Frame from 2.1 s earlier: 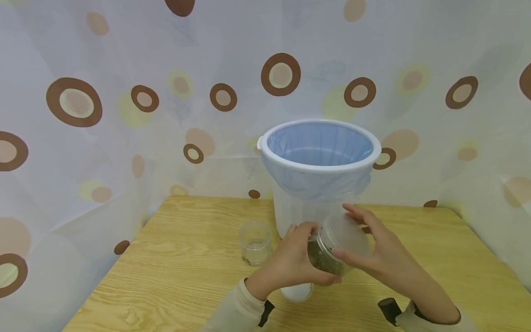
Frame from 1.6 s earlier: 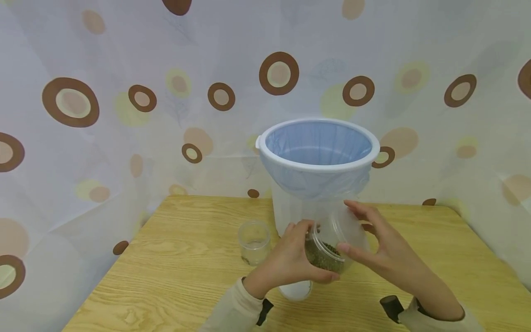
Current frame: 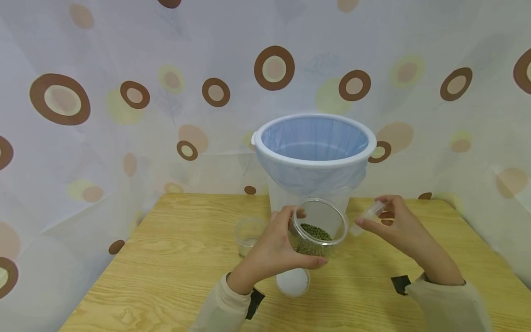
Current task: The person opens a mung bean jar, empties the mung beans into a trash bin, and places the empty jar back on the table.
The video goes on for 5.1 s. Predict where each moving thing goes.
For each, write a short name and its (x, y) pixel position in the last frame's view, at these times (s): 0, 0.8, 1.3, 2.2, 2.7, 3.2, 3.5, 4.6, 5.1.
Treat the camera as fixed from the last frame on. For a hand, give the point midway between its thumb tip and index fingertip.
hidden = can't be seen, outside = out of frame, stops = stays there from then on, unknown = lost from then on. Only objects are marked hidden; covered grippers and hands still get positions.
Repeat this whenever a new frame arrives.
translucent plastic jar lid: (368, 218) (362, 230) (360, 238) (355, 248) (355, 250) (352, 249) (348, 247) (347, 248) (352, 250)
right hand: (369, 208) (362, 223) (362, 231) (359, 243) (360, 242) (358, 247) (356, 250) (353, 247) (359, 232)

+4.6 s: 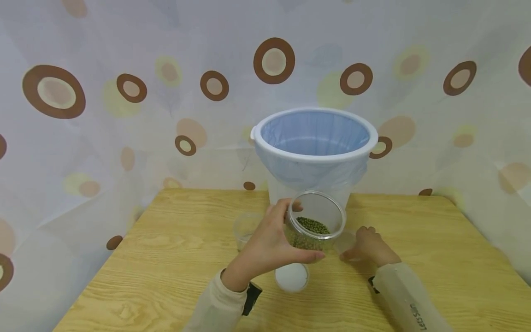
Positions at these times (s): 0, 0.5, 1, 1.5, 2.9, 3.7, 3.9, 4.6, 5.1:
clear plastic mung bean jar: (314, 224) (312, 222) (310, 222) (309, 220) (282, 194) (245, 133) (247, 119) (257, 98) (271, 102)
left hand: (316, 228) (314, 228) (313, 226) (312, 226) (289, 191) (254, 135) (256, 121) (262, 104) (276, 105)
right hand: (353, 244) (359, 228) (388, 167) (375, 125) (369, 127) stops

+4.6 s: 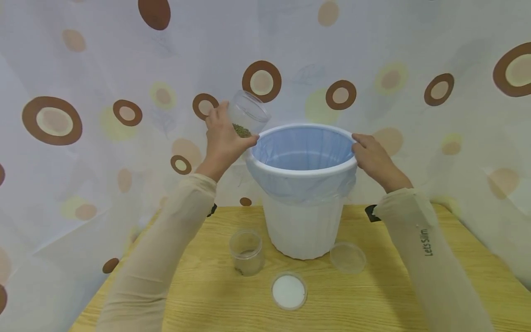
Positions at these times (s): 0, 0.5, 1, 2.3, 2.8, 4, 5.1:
clear plastic mung bean jar: (246, 116) (260, 119) (270, 119) (270, 123) stops
left hand: (251, 121) (265, 122) (274, 124) (277, 129) (278, 129) (273, 123) (272, 124)

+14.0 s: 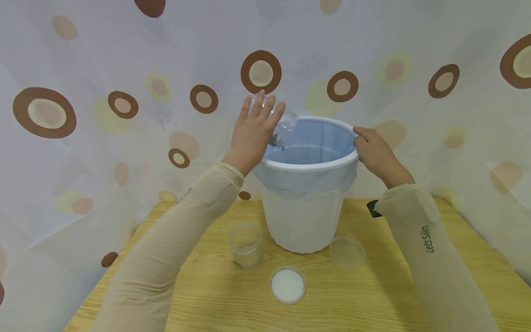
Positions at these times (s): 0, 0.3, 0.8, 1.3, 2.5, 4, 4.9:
clear plastic mung bean jar: (274, 122) (271, 109) (270, 113) (267, 116) (269, 112) stops

